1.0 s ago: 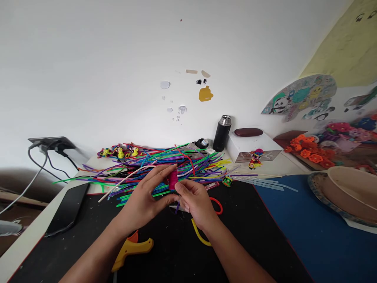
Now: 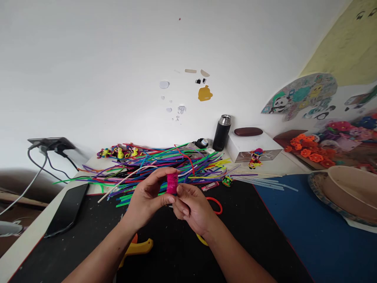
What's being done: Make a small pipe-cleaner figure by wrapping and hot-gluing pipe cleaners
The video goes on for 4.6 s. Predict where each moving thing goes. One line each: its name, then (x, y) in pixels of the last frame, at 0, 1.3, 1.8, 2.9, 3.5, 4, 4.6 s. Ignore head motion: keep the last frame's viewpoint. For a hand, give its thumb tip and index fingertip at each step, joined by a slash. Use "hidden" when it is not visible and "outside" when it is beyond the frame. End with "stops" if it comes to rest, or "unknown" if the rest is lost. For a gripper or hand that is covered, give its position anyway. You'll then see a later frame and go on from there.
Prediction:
magenta pipe-cleaner coil: (172, 183) (175, 178) (171, 182) (168, 177) (169, 179) (169, 179) (148, 168)
left hand: (176, 197)/(174, 171) (172, 185)/(174, 163) (171, 193)/(177, 171) (172, 186)/(173, 170) (171, 189)/(172, 172) (171, 188)/(171, 173) (149, 176)/(153, 159)
right hand: (177, 186)/(177, 201) (176, 182)/(176, 190) (172, 186)/(170, 193) (181, 177)/(181, 185) (179, 181)/(181, 190) (179, 180)/(181, 191) (163, 195)/(162, 204)

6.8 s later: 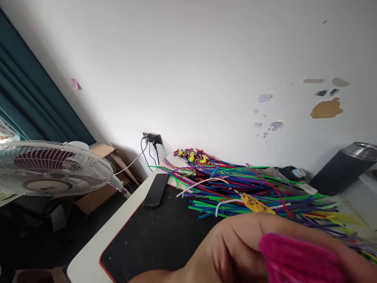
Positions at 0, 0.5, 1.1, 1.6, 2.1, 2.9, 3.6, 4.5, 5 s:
magenta pipe-cleaner coil: hidden hidden (250, 169) (261, 185) (275, 205) (275, 208) (271, 208) (249, 184) (245, 181)
yellow hot glue gun: hidden hidden (268, 228) (346, 234) (357, 233) (354, 232) (359, 233) (351, 245) (323, 240)

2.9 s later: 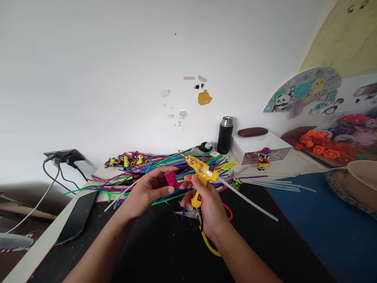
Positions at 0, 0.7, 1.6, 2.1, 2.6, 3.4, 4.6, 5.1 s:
magenta pipe-cleaner coil: (171, 179) (171, 181) (150, 170) (147, 168) (151, 170) (152, 170) (151, 170) (148, 170)
yellow hot glue gun: (201, 174) (202, 173) (193, 183) (185, 188) stops
left hand: (175, 188)/(177, 170) (174, 190)/(177, 172) (147, 176)/(154, 159) (146, 176)/(150, 157) (151, 178)/(154, 159) (153, 179)/(155, 160) (151, 179)/(155, 159) (148, 179)/(151, 159)
right hand: (193, 173)/(186, 179) (194, 173)/(186, 178) (181, 187)/(173, 188) (175, 192)/(170, 206) (172, 193)/(171, 210) (173, 193)/(175, 213) stops

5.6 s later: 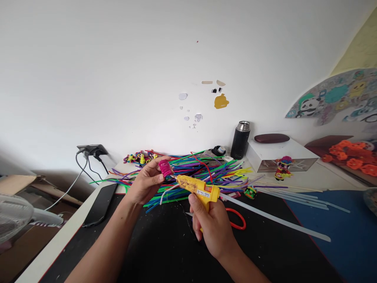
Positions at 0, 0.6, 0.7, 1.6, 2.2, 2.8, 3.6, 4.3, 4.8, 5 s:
right hand: (190, 192)/(191, 214) (190, 192)/(192, 215) (189, 192)/(192, 216) (190, 192)/(192, 216) (189, 191)/(192, 216) (188, 192)/(188, 215) (189, 192)/(189, 217) (189, 193)/(192, 221) stops

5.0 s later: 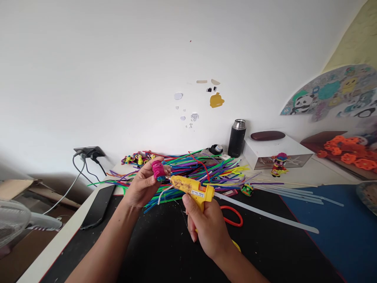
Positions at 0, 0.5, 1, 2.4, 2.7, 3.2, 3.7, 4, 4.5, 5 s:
magenta pipe-cleaner coil: (158, 170) (158, 169) (143, 158) (180, 181) (181, 182) (182, 182) stops
yellow hot glue gun: (194, 189) (194, 190) (171, 213) (162, 241) stops
left hand: (155, 178)/(161, 156) (156, 177)/(160, 158) (144, 164)/(145, 148) (181, 189)/(184, 172) (183, 191)/(186, 173) (183, 190)/(186, 173) (183, 191)/(185, 175) (183, 192)/(185, 174) (182, 193)/(182, 174) (184, 194)/(186, 173)
right hand: (183, 192)/(189, 221) (183, 192)/(186, 216) (167, 220)/(171, 220) (189, 185)/(191, 193) (189, 186)/(191, 194) (191, 186)/(193, 194) (191, 185)/(193, 194) (190, 185)/(192, 195) (189, 184)/(192, 196) (192, 186)/(197, 201)

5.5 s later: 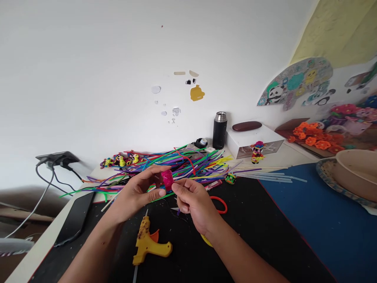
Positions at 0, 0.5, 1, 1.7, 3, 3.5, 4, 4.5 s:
magenta pipe-cleaner coil: (167, 180) (167, 179) (167, 179) (167, 179) (162, 175) (163, 175) (167, 178) (167, 179)
left hand: (166, 190)/(169, 169) (168, 187)/(172, 169) (169, 187)/(171, 169) (170, 189)/(172, 171) (165, 182)/(166, 166) (167, 184)/(167, 168) (171, 187)/(171, 171) (168, 185)/(171, 170)
right hand: (171, 184)/(173, 188) (171, 185)/(173, 188) (172, 185)/(175, 188) (169, 188)/(173, 189) (181, 176)/(189, 195) (170, 184)/(170, 190) (169, 186)/(171, 188) (170, 188)/(172, 189)

